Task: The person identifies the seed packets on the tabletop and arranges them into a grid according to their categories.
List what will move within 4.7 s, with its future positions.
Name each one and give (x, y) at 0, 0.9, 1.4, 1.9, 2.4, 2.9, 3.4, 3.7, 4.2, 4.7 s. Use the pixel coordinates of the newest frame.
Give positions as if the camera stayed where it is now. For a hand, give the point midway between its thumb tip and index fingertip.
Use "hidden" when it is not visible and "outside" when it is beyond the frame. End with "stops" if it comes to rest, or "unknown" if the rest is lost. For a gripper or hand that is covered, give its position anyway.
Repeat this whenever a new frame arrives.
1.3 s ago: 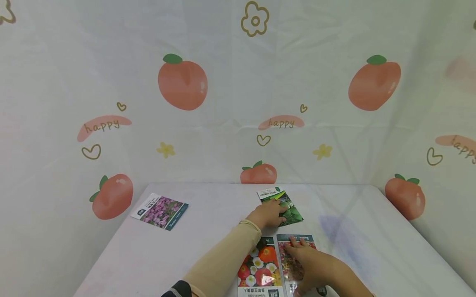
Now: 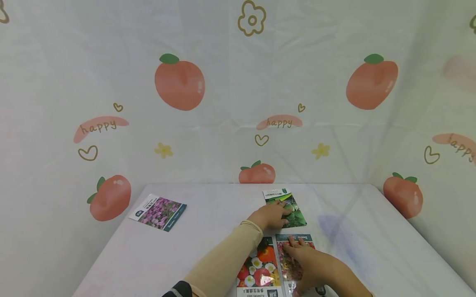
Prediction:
left hand: (290, 218) (291, 219) (291, 217) (289, 215) (273, 208) (254, 206) (237, 206) (223, 204) (199, 196) (185, 193)

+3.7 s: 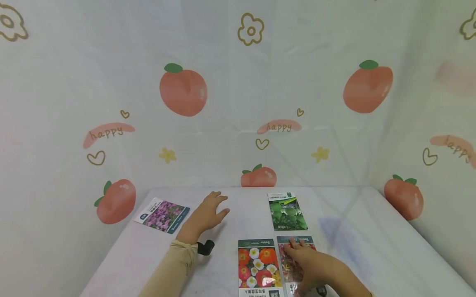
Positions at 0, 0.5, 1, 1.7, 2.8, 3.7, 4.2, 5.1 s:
left hand: (225, 206) (202, 198) (188, 196) (165, 200) (160, 210) (162, 214) stops

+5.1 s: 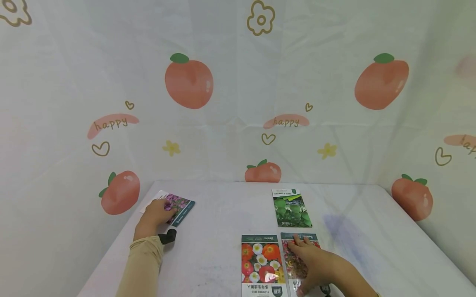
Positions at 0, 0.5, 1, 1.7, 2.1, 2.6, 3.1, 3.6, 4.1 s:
purple flower seed packet: (168, 208) (171, 208) (171, 207) (173, 208) (176, 207) (178, 207) (180, 207) (182, 207) (185, 206)
left hand: (168, 208) (171, 208) (171, 208) (174, 208) (176, 208) (179, 207) (180, 207) (182, 207) (185, 207)

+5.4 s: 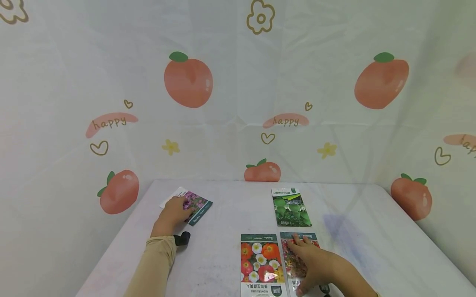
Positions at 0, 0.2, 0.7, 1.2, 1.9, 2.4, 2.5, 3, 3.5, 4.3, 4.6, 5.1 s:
purple flower seed packet: (187, 206) (188, 206) (190, 206) (193, 206) (197, 206) (197, 206) (198, 206) (199, 207) (200, 206) stops
left hand: (187, 207) (188, 207) (190, 207) (193, 207) (197, 207) (198, 207) (198, 207) (199, 207) stops

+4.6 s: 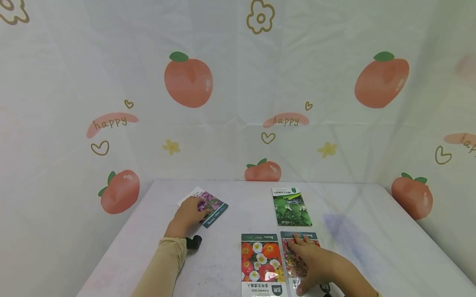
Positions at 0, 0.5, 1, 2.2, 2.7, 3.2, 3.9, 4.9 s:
purple flower seed packet: (203, 206) (204, 206) (206, 207) hidden (215, 208) (217, 209) (220, 209) (223, 209)

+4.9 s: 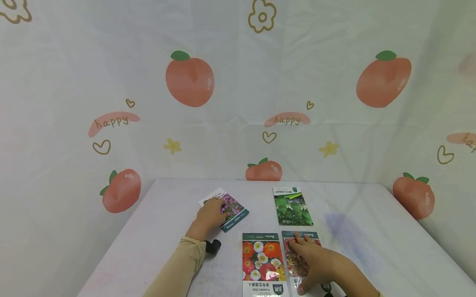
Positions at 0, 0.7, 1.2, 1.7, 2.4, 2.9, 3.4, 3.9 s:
purple flower seed packet: (224, 209) (226, 209) (227, 208) (230, 208) (233, 207) (236, 207) (239, 207) (241, 206)
left hand: (225, 211) (228, 210) (229, 210) (232, 210) (235, 212) (239, 212) (243, 212) (244, 212)

